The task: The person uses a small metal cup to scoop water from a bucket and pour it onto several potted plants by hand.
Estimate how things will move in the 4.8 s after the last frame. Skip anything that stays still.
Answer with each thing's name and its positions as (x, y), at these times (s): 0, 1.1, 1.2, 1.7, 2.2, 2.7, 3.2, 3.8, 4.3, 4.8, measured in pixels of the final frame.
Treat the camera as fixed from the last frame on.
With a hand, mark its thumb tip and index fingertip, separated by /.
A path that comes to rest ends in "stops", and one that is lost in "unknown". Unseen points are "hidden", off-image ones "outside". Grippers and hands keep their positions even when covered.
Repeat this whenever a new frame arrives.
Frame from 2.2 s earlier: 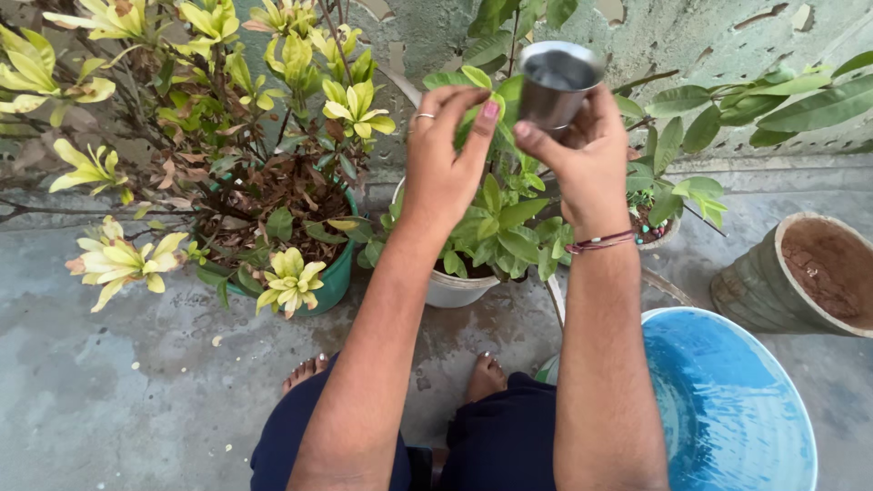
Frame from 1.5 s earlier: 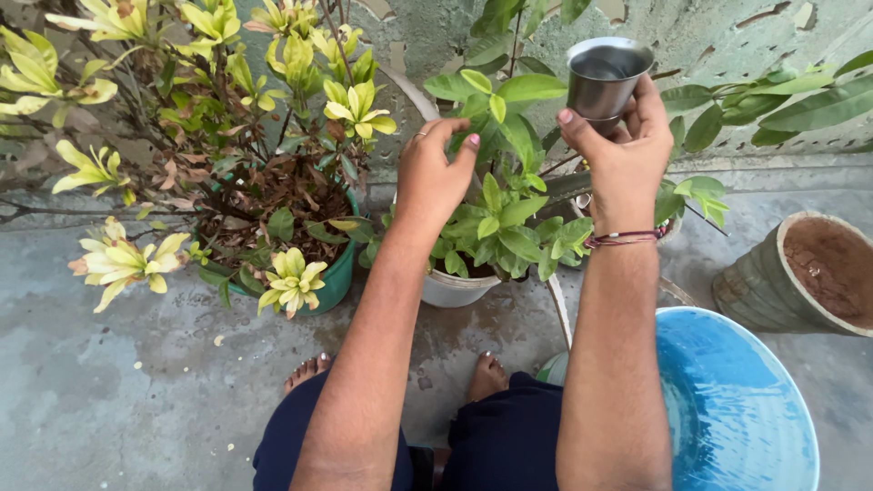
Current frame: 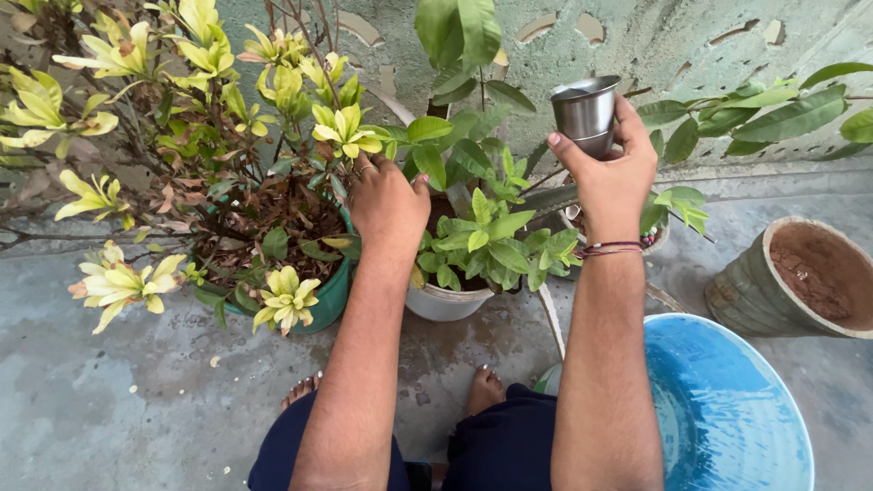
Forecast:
small steel cup: (585, 115) (591, 113) (591, 113) (577, 115) (602, 118) (608, 103) (596, 108) (602, 116) (629, 114) (646, 118)
left hand: (423, 181)/(372, 157) (426, 181)/(376, 157) (428, 181)/(381, 157) (479, 167)/(468, 133) (492, 191)/(493, 150) (468, 185)/(463, 162) (470, 186)/(468, 170) (471, 188)/(471, 173) (475, 190)/(474, 174) (479, 192)/(479, 176)
right hand: (553, 139)/(608, 92) (561, 138)/(616, 89) (559, 138)/(615, 89) (548, 138)/(602, 93) (570, 131)/(635, 113) (575, 127)/(638, 99) (566, 132)/(627, 100) (576, 132)/(634, 109) (601, 129)/(649, 112) (625, 134)/(664, 116)

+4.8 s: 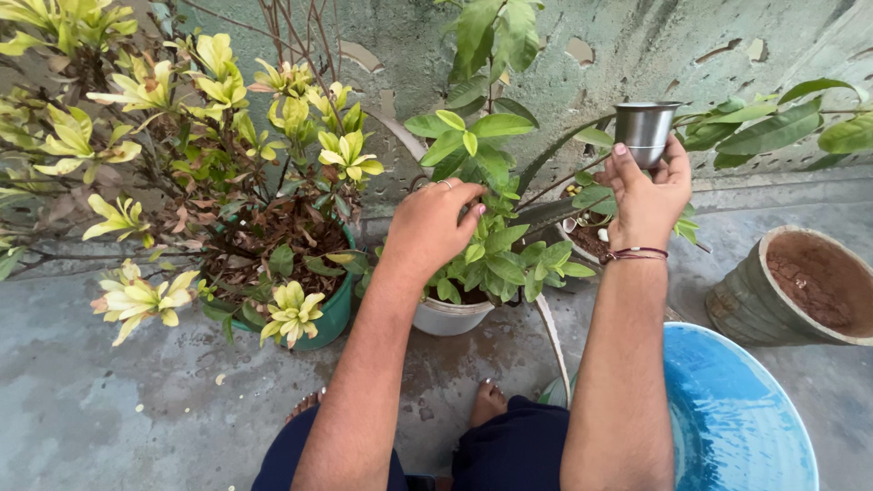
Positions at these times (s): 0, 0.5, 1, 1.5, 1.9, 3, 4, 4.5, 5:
small steel cup: (642, 132) (710, 103) (725, 117) (733, 114) (826, 83) (826, 93) (841, 71) hidden hidden
left hand: (481, 207)/(480, 192) (517, 213)/(519, 191) (539, 218)/(538, 189) (548, 232)/(551, 189) (579, 258)/(588, 200) (638, 282)/(653, 223) (628, 241)/(655, 186) (628, 245)/(657, 190) (619, 246)/(649, 189)
right hand: (622, 148)/(660, 131) (659, 129)/(720, 93) (686, 152)/(741, 116) (691, 147)/(757, 119) (767, 100)/(844, 84) (779, 107)/(858, 97) (794, 92)/outside (860, 87)/outside outside

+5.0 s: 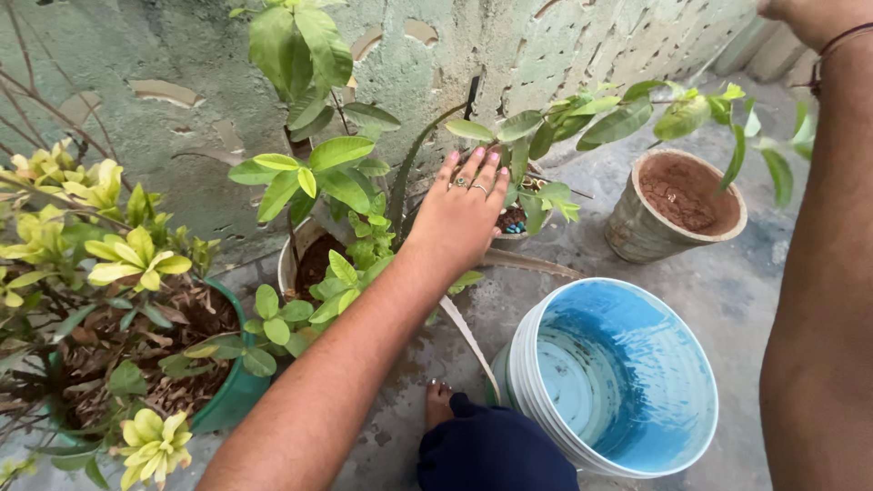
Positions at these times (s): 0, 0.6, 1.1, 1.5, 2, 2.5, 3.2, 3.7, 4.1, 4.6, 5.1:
small steel cup: hidden hidden outside (325, 13) (300, 16) hidden hidden (609, 167) (669, 368) (618, 360) (593, 356)
left hand: (495, 234)/(503, 169) (448, 246)/(445, 177) (355, 284)/(335, 220) (294, 318)/(268, 252) (288, 331)/(263, 262) (78, 404)/(25, 326) outside (419, 364)/(439, 302) (644, 319)/(675, 278) (641, 330)/(645, 295) (593, 345)/(596, 309)
right hand: (756, 6)/(780, 0) outside (375, 13)/outside (328, 77)/outside (299, 82)/outside (18, 32)/outside (123, 65)/outside (568, 233)/(621, 115) (665, 403)/(654, 337) (605, 332)/(611, 318) (590, 359)/(591, 353)

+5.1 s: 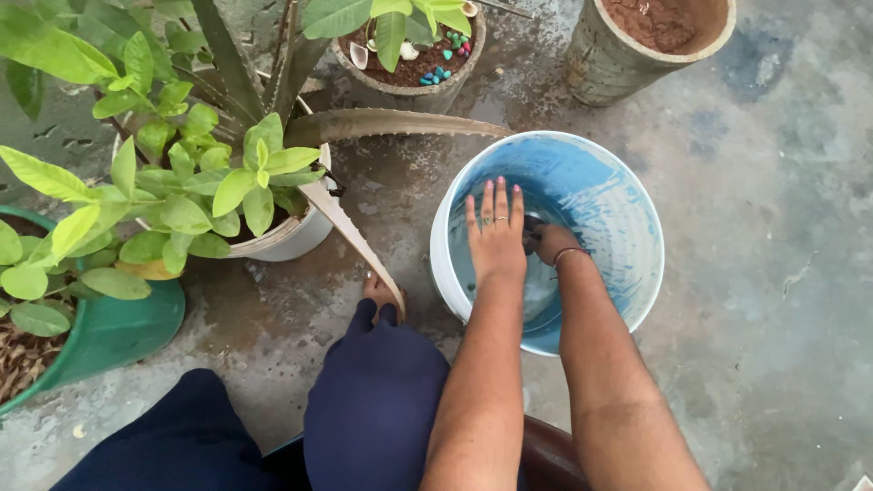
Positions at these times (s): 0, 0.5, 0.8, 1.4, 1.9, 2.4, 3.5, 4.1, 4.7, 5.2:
small steel cup: (532, 236) (549, 229) (548, 234) (547, 244) (548, 236) (548, 229) (544, 260) (555, 234) (570, 202) (576, 212)
left hand: (513, 230)/(516, 185) (524, 217)/(550, 169) (516, 218)/(549, 168) (514, 221)/(550, 168) (512, 217)/(547, 167) (513, 219)/(548, 167) (513, 219)/(548, 166) (519, 220)/(549, 170) (532, 233)/(567, 183) (506, 249)/(550, 196)
right hand: (527, 240)/(530, 233) (526, 262)/(537, 220) (526, 269)/(536, 227) (528, 272)/(534, 249) (521, 257)/(525, 251) (553, 242)/(560, 242) (541, 276)/(546, 269) (533, 240)/(533, 239) (567, 223)/(571, 220) (572, 213)/(585, 213)

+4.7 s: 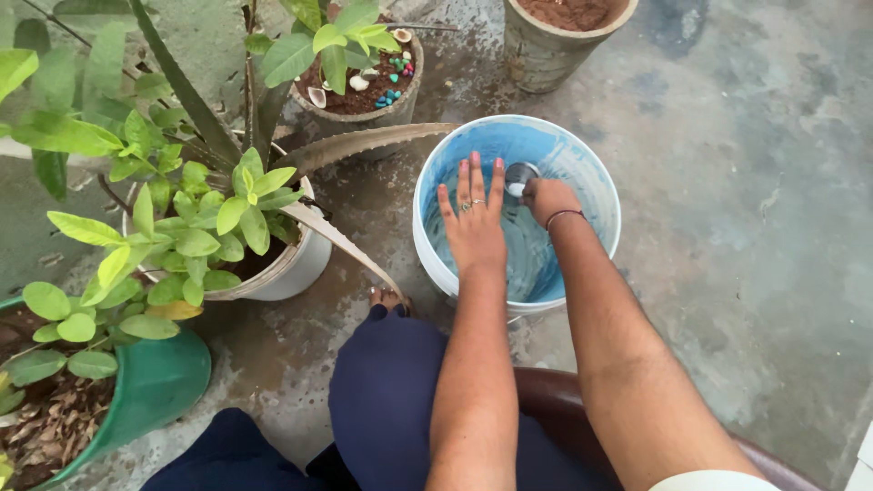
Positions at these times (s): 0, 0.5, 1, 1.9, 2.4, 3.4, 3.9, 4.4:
small steel cup: (520, 181) (521, 186) (522, 195) (536, 178) (543, 32) hidden hidden hidden
left hand: (482, 213)/(497, 159) (460, 231)/(481, 172) (459, 233)/(481, 175) (459, 240)/(484, 184) (400, 189)/(421, 129) unknown
right hand: (523, 201)/(526, 198) (518, 188)/(530, 185) (512, 193)/(533, 192) (512, 176)/(548, 181) (503, 24)/(562, 29) unknown

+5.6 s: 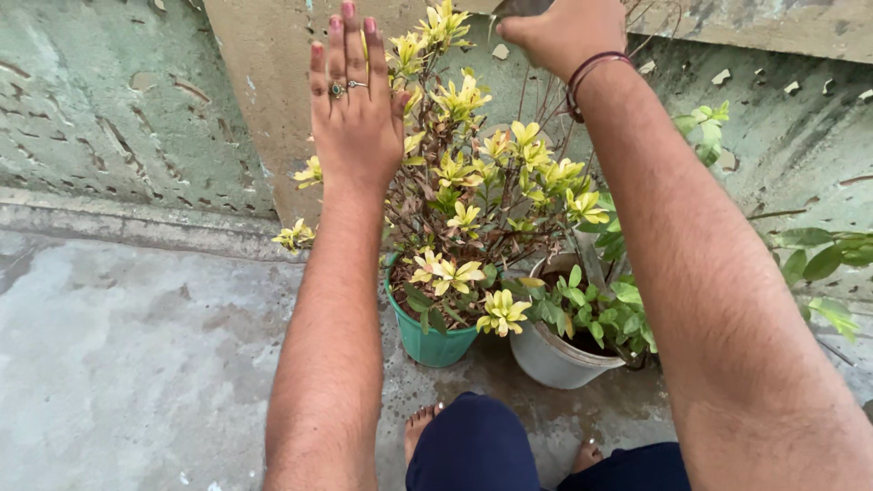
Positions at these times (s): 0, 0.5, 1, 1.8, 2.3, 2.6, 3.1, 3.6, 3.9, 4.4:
small steel cup: (518, 8) hidden hidden (551, 14) (545, 16) (542, 17) (536, 24) (541, 20) (539, 20) (533, 22)
left hand: (406, 89)/(365, 22) (410, 92)/(365, 24) (405, 97)/(363, 31) (424, 107)/(395, 38) (431, 108)/(407, 40) (430, 104)/(407, 34) (447, 94)/(425, 29) (460, 95)/(436, 19) (467, 106)/(430, 49) (470, 115)/(433, 43)
right hand: (505, 28)/(542, 20) (511, 21)/(539, 23) (525, 14)/(562, 10) (543, 31)/(580, 22) (534, 36)/(572, 24) (529, 40)/(569, 18) (517, 58)/(563, 27) (522, 49)/(565, 14) (525, 49)/(563, 12) (529, 51)/(557, 13)

